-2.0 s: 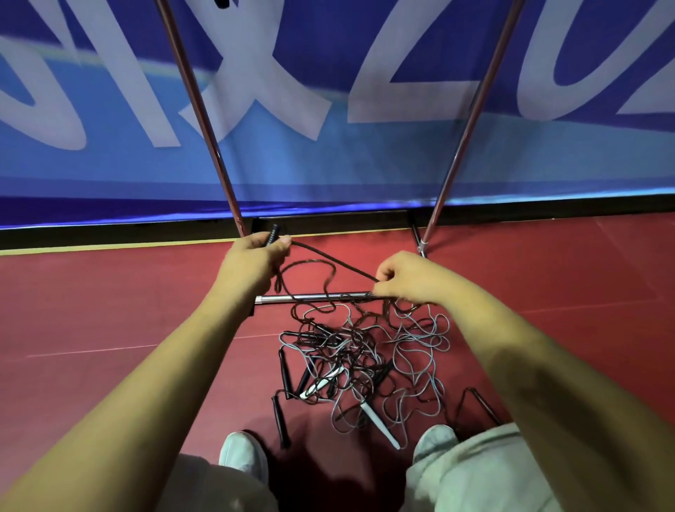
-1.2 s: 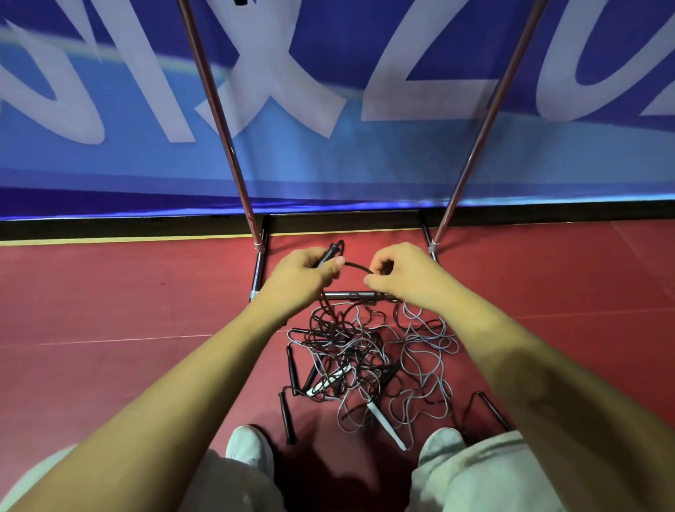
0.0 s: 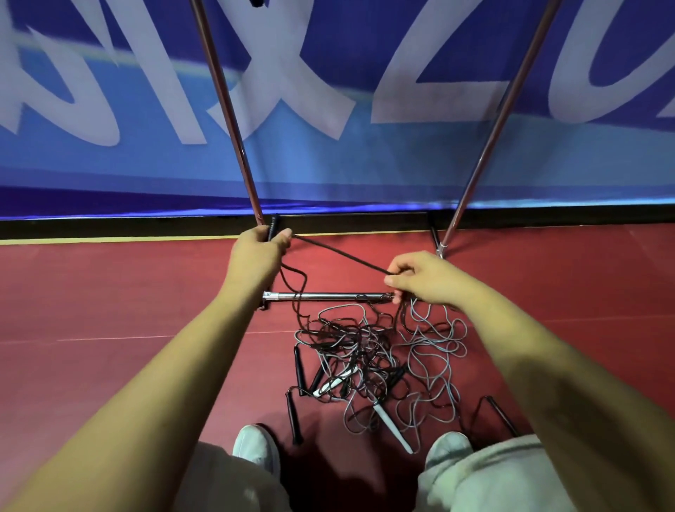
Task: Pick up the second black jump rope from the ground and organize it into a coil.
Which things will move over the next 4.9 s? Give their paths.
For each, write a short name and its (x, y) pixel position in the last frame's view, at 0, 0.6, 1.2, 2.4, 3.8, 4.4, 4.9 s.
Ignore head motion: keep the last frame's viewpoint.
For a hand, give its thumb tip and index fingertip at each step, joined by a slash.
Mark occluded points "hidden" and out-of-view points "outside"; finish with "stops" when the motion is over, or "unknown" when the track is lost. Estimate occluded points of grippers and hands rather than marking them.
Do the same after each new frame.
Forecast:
black jump rope: (311, 245) (319, 235) (351, 257) (291, 254) (359, 279) (357, 244) (282, 213)
left hand: (287, 228)/(288, 235) (314, 230)/(309, 238) (349, 251)/(355, 257) (298, 220)/(296, 228) (365, 304)/(372, 302) (364, 272)/(363, 277) (301, 218)/(304, 219)
right hand: (384, 282)/(388, 287) (382, 292)/(387, 304) (367, 245)/(365, 258) (387, 302)/(395, 309) (388, 246)/(397, 242) (395, 220)/(398, 238) (365, 264)/(358, 273)

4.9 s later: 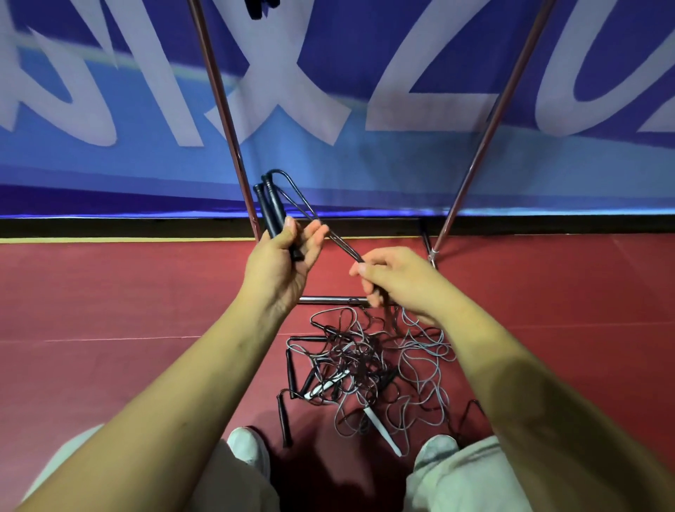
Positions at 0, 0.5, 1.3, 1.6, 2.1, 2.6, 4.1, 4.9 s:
black jump rope: (277, 216) (280, 205) (280, 221) (283, 250) (331, 278) (366, 313) (354, 309) (312, 234)
left hand: (296, 221)/(299, 222) (291, 200)/(316, 195) (299, 218)/(309, 225) (297, 261)/(295, 265) (335, 276)/(322, 305) (357, 328)/(337, 343) (338, 314)/(349, 315) (321, 246)/(320, 228)
right hand: (357, 267)/(349, 276) (354, 287)/(347, 302) (318, 307)/(318, 330) (331, 304)/(330, 305) (376, 263)/(383, 262) (366, 282)/(369, 280) (336, 265)/(339, 264) (351, 282)/(345, 289)

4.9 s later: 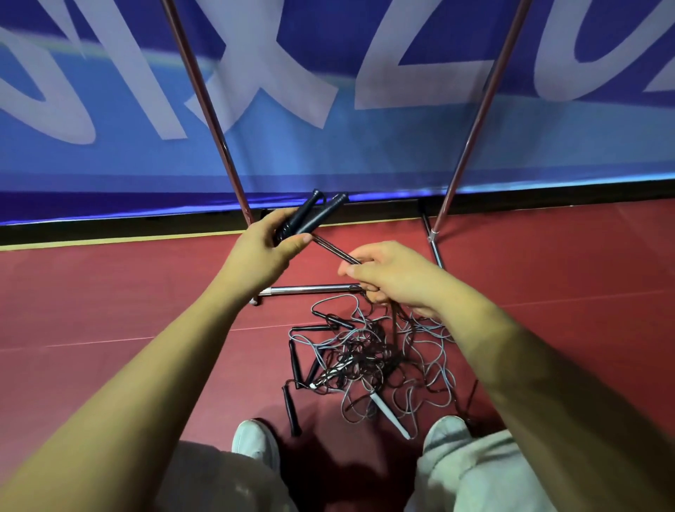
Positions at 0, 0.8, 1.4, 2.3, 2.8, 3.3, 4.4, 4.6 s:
black jump rope: (301, 222) (366, 293) (285, 219) (358, 302) (295, 220) (279, 219) (350, 330) (358, 300)
left hand: (311, 234)/(309, 215) (366, 319)/(353, 310) (284, 214)/(304, 225) (367, 328)/(374, 306) (294, 217)/(309, 218) (282, 218)/(286, 223) (348, 358)/(326, 338) (365, 331)/(356, 326)
right hand: (345, 270)/(339, 277) (377, 249)/(382, 245) (365, 257)/(365, 263) (356, 260)/(361, 259) (366, 263)/(360, 268) (381, 288)/(373, 284) (363, 245)/(369, 262) (386, 226)/(395, 244)

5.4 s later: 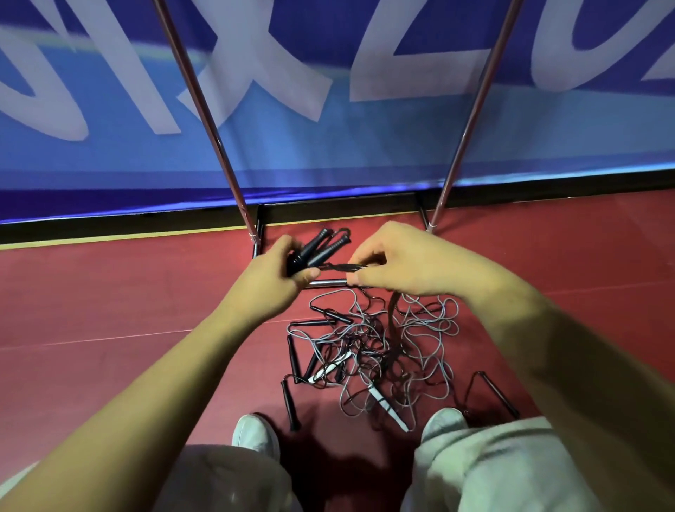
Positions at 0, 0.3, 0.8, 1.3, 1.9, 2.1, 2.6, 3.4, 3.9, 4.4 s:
black jump rope: (313, 254) (344, 304) (306, 252) (292, 243) (339, 281) (344, 294) (310, 260) (320, 283) (336, 299) (309, 272)
left hand: (315, 270)/(303, 256) (360, 328)/(343, 315) (307, 231)/(340, 245) (291, 220)/(313, 234) (342, 288)/(346, 287) (344, 294)/(348, 302) (317, 227)/(334, 253) (319, 256)/(333, 263) (366, 302)/(350, 318) (317, 234)/(330, 234)
right hand: (346, 276)/(352, 287) (350, 265)/(353, 262) (363, 236)/(371, 258) (363, 254)/(370, 261) (343, 263)/(350, 265) (341, 269)/(357, 269) (360, 248)/(363, 264) (358, 271)/(358, 279) (359, 269)/(367, 264) (367, 249)/(365, 263)

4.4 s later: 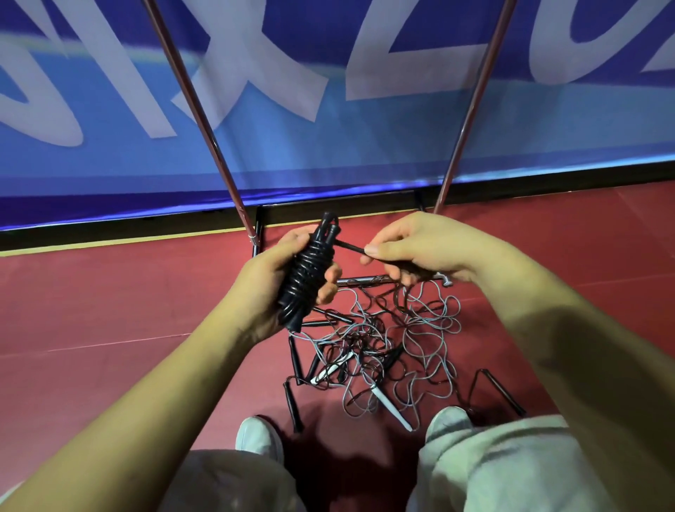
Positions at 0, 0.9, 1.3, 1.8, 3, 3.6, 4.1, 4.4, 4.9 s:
black jump rope: (307, 274) (335, 293) (327, 277) (306, 265) (342, 293) (300, 268) (317, 276) (331, 295) (309, 279)
left hand: (314, 237)/(327, 236) (355, 306)/(354, 292) (343, 260)/(346, 260) (301, 235)/(324, 232) (376, 305)/(360, 307) (303, 233)/(311, 233) (327, 286)/(324, 250) (356, 316)/(344, 288) (311, 229)/(330, 241)
right hand: (365, 251)/(364, 264) (345, 274)/(346, 274) (363, 246)/(365, 250) (360, 246)/(359, 251) (348, 262)/(360, 262) (356, 263)/(356, 258) (348, 291)/(350, 303) (346, 268)/(342, 275) (344, 253)/(329, 241)

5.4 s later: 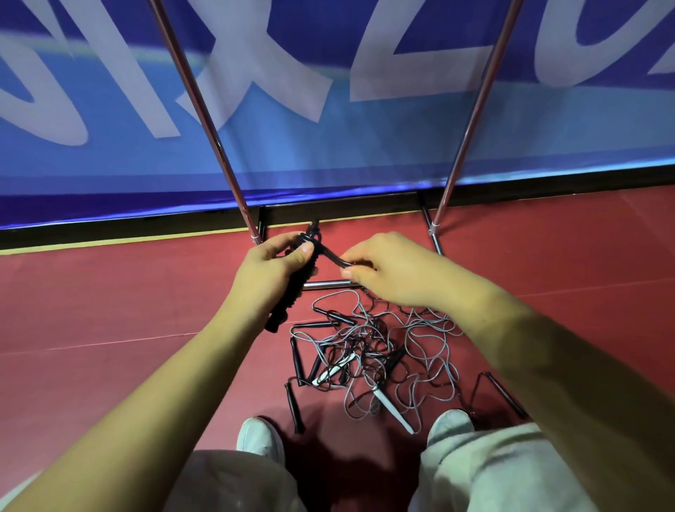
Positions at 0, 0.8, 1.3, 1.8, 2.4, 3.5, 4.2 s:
black jump rope: (295, 280) (328, 291) (315, 283) (319, 286) (315, 279) (327, 269) (327, 258)
left hand: (312, 246)/(317, 239) (359, 287)/(351, 281) (324, 238)/(342, 236) (336, 246)/(344, 245) (315, 231)/(329, 233) (343, 260)/(348, 236) (347, 258)/(338, 236)
right hand: (342, 270)/(362, 281) (344, 264)/(363, 267) (349, 260)/(349, 257) (366, 260)/(354, 249) (354, 230)/(347, 212) (352, 253)/(358, 248) (346, 243)/(355, 242)

